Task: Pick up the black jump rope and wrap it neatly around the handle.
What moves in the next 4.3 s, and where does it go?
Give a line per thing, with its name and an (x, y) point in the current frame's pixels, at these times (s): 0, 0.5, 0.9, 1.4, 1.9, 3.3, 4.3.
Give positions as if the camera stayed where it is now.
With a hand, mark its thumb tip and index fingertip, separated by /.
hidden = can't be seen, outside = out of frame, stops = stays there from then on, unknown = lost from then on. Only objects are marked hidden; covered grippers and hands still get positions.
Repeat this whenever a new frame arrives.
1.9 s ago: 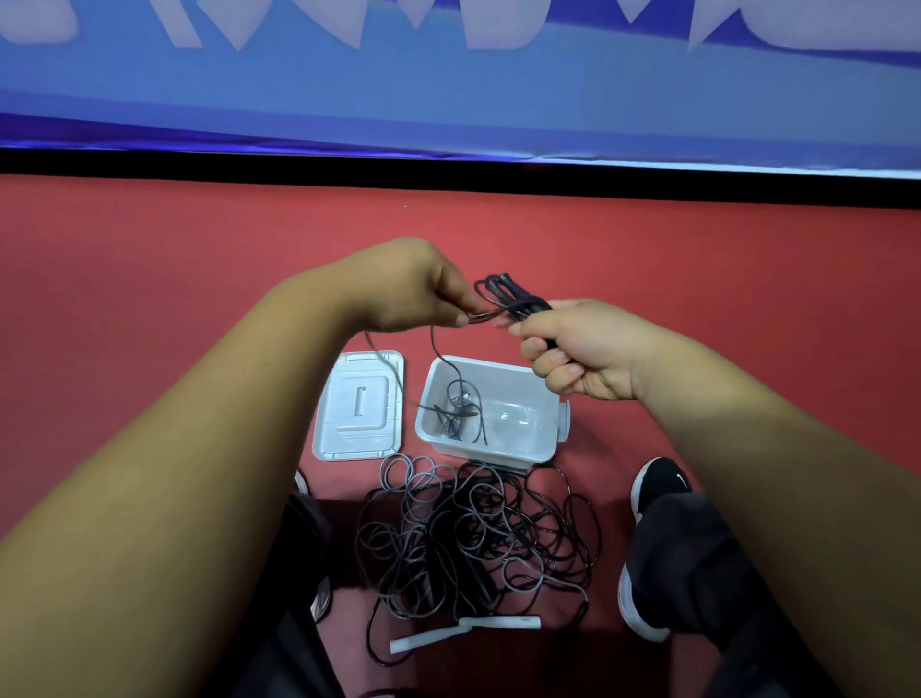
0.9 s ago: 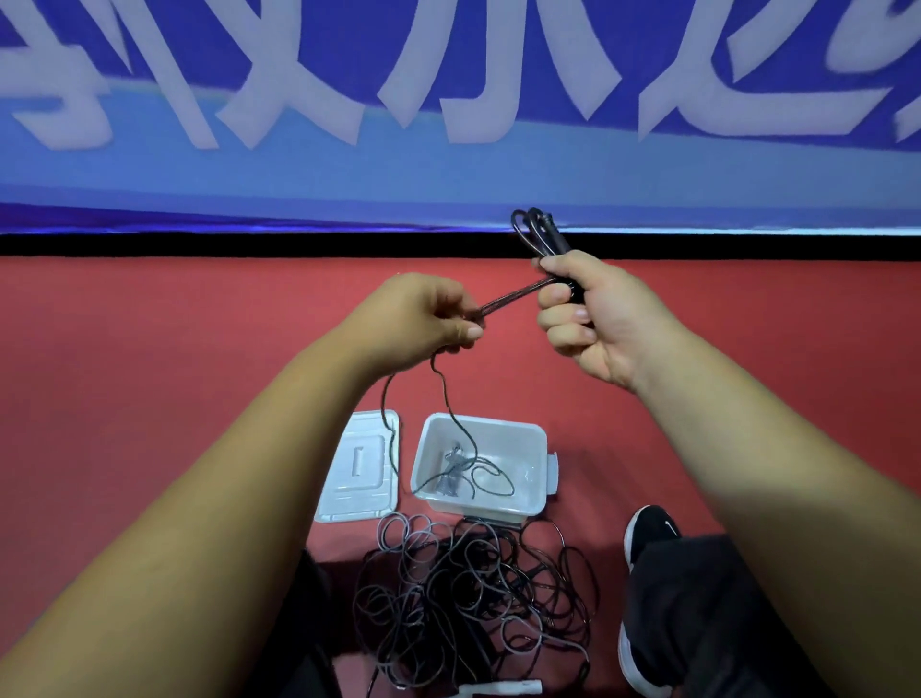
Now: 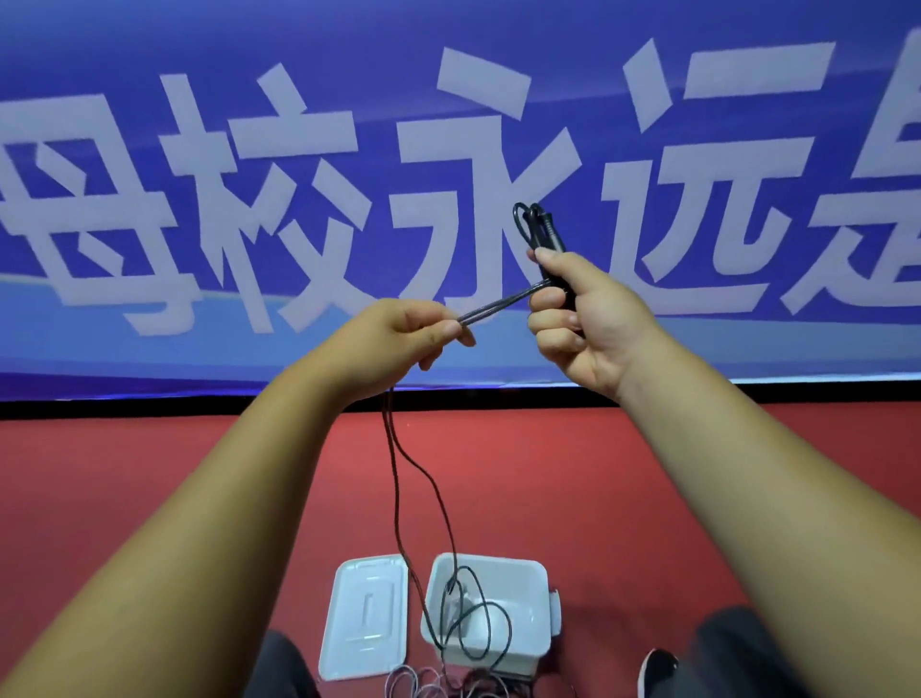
black jump rope: (555, 271) (495, 448) (459, 507) (471, 553) (492, 511) (509, 465) (498, 491)
left hand: (456, 321)/(470, 340) (441, 462)/(457, 458) (453, 484)/(469, 476) (462, 498)/(478, 489) (443, 525)/(445, 523) (461, 467)/(468, 484) (475, 442)/(480, 464)
right hand: (536, 256)/(541, 267) (483, 443)/(460, 468) (457, 521)/(439, 523) (471, 574)/(479, 565) (480, 529)/(473, 528) (496, 452)/(492, 453) (483, 493)/(471, 501)

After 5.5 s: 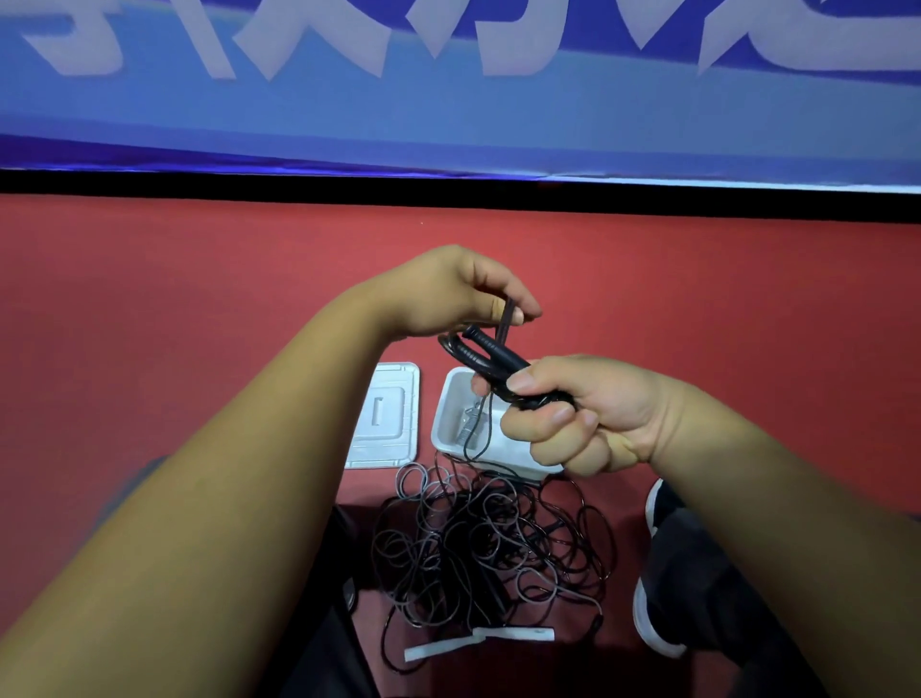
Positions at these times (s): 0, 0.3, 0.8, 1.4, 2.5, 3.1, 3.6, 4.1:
black jump rope: (512, 377) (499, 409) (534, 351) (581, 290) (553, 313) (520, 391) (534, 357) (553, 314)
left hand: (515, 318)/(531, 308) (518, 324)/(534, 313) (487, 325)/(515, 312) (518, 297)/(502, 306) (488, 328)/(475, 346) (504, 327)/(517, 323) (494, 294)/(510, 284) (504, 317)/(486, 316)
right hand: (514, 400)/(499, 398) (492, 431)/(504, 439) (521, 365)/(525, 359) (597, 235)/(543, 280) (533, 297)/(532, 316) (516, 394)/(477, 409) (512, 348)/(521, 364) (566, 254)/(538, 314)

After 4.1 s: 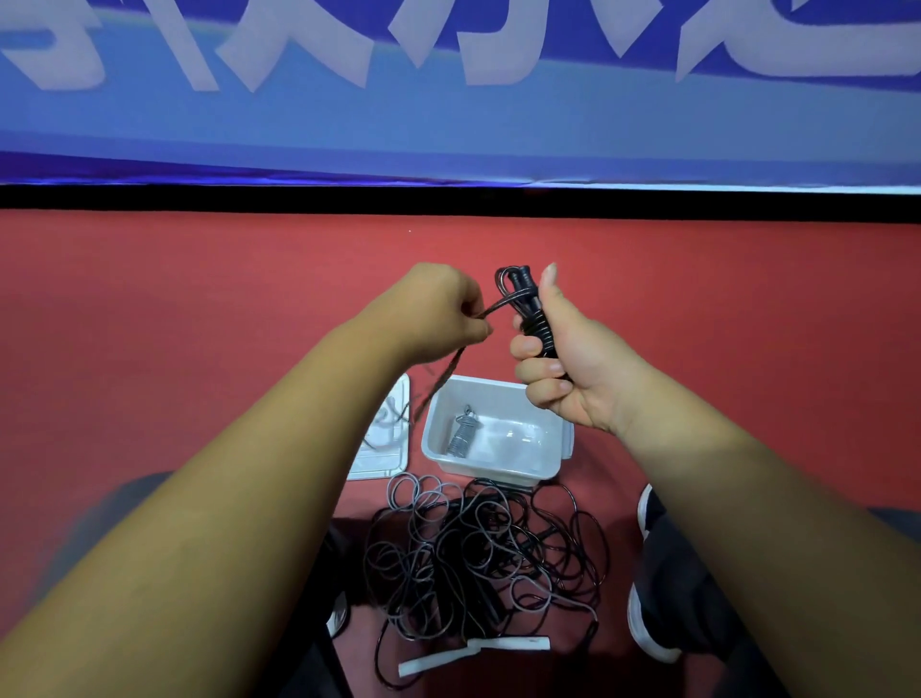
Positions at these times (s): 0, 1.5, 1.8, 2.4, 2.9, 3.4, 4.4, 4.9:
black jump rope: (535, 322) (540, 367) (527, 392) (530, 355) (538, 335) (533, 347) (532, 334) (551, 321)
left hand: (487, 327)/(470, 326) (479, 357)/(493, 361) (495, 330)/(503, 320) (471, 338)/(483, 322) (489, 332)/(477, 327) (513, 282)/(515, 305) (511, 266)/(500, 303) (478, 299)/(475, 334)
right hand: (546, 263)/(521, 323) (519, 363)/(459, 400) (516, 393)/(478, 411) (509, 349)/(521, 363) (531, 287)/(523, 336) (517, 316)/(504, 357) (513, 309)/(489, 339) (538, 289)/(528, 319)

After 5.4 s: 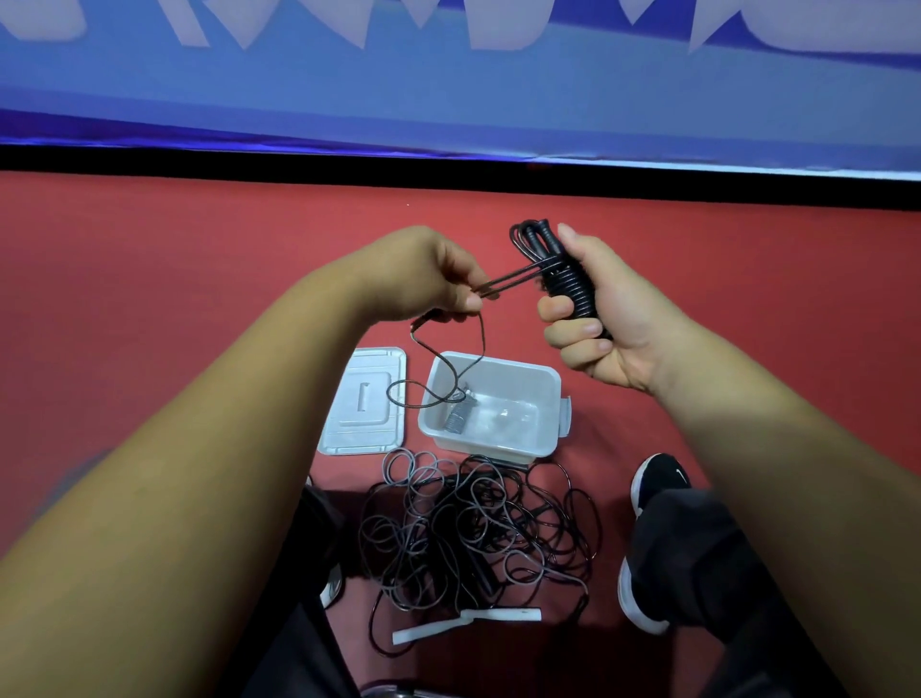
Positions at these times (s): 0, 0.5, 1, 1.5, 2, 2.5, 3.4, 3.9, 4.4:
black jump rope: (567, 282) (542, 315) (517, 371) (547, 323) (567, 296) (562, 298) (516, 374) (541, 330) (554, 313)
left hand: (474, 304)/(486, 298) (487, 326)/(483, 340) (505, 297)/(523, 280) (472, 307)/(491, 289) (507, 268)/(503, 279) (478, 337)/(492, 320) (487, 322)/(500, 315) (488, 298)/(505, 282) (500, 309)/(504, 315)
right hand: (553, 238)/(558, 284) (527, 288)/(481, 339) (492, 358)/(483, 394) (525, 304)/(526, 316) (579, 229)/(542, 283) (550, 257)/(538, 295) (489, 345)/(441, 369) (527, 287)/(502, 326) (548, 255)/(532, 306)

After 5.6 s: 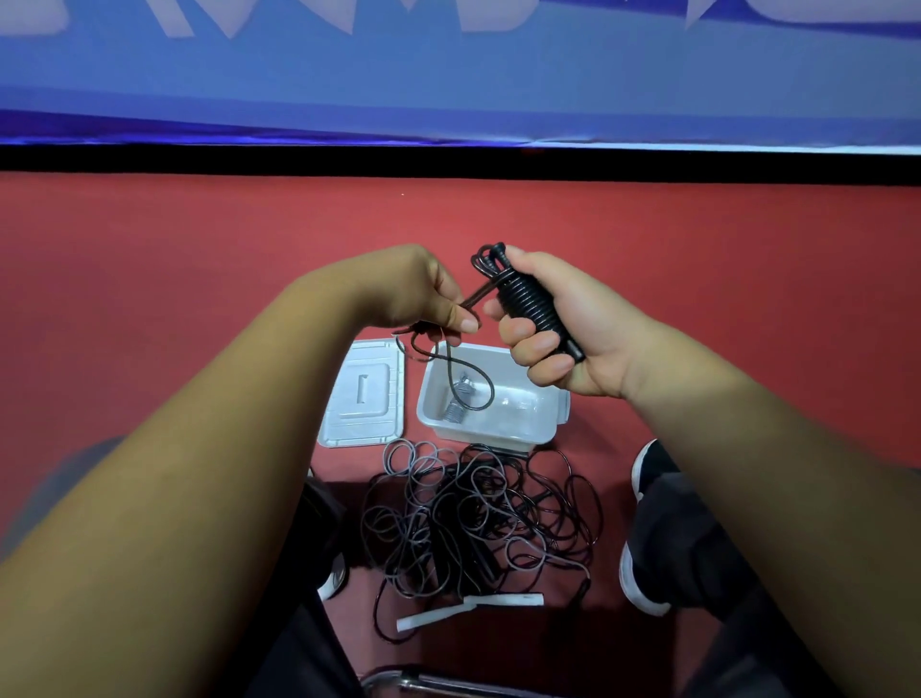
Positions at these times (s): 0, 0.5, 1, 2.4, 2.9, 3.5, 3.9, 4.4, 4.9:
black jump rope: (527, 301) (509, 358) (526, 346) (558, 283) (530, 320) (507, 375) (532, 332) (544, 302) (546, 303)
left hand: (479, 327)/(468, 330) (465, 317)/(487, 323) (468, 297)/(490, 294) (490, 282)/(505, 275) (475, 322)/(476, 330) (488, 298)/(505, 289) (481, 283)/(506, 262) (495, 315)/(491, 292) (495, 287)/(501, 306)
right hand: (506, 253)/(494, 311) (478, 332)/(424, 359) (491, 321)/(502, 351) (543, 226)/(534, 282) (506, 281)/(469, 351) (470, 342)/(450, 376) (495, 310)/(500, 314) (532, 236)/(517, 296) (534, 251)/(516, 300)

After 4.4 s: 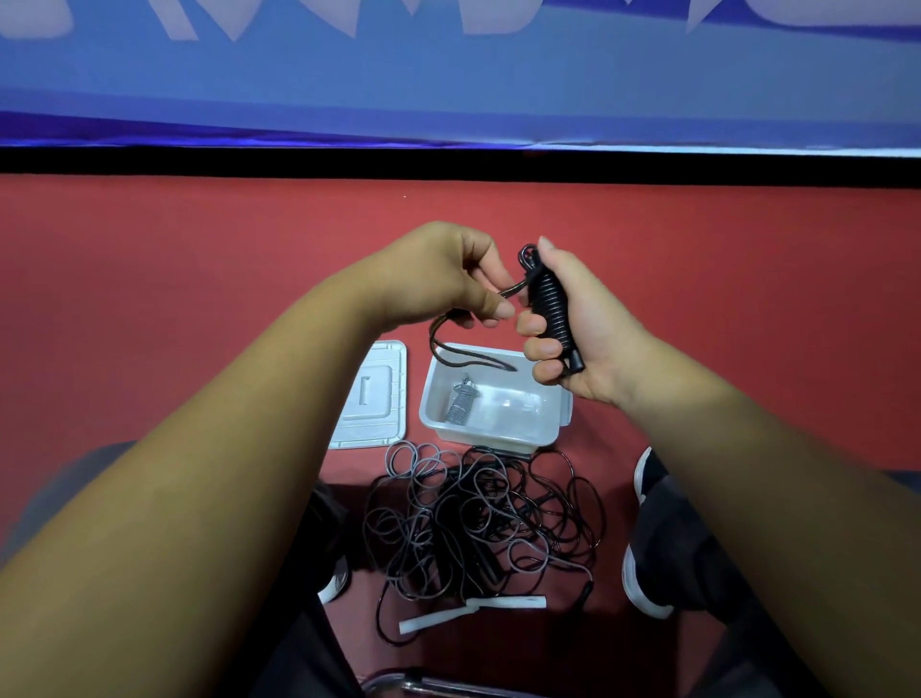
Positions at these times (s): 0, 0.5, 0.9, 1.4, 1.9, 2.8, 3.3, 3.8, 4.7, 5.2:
black jump rope: (548, 305) (550, 306) (545, 312) (543, 309) (536, 317) (519, 368) (516, 370) (521, 350) (571, 310) (567, 305)
left hand: (499, 318)/(495, 296) (499, 290)/(505, 309) (509, 304)/(514, 315) (476, 310)/(485, 317) (475, 332)/(478, 335) (490, 316)/(508, 309) (499, 299)/(495, 279) (494, 236)/(507, 264) (492, 334)/(551, 297) (495, 316)/(533, 303)
right hand: (536, 239)/(521, 299) (538, 254)/(520, 303) (524, 245)/(519, 315) (530, 261)/(521, 311) (518, 269)/(504, 331) (488, 334)/(451, 376) (487, 323)/(474, 376) (501, 303)/(479, 354) (560, 244)/(549, 314) (556, 243)/(548, 304)

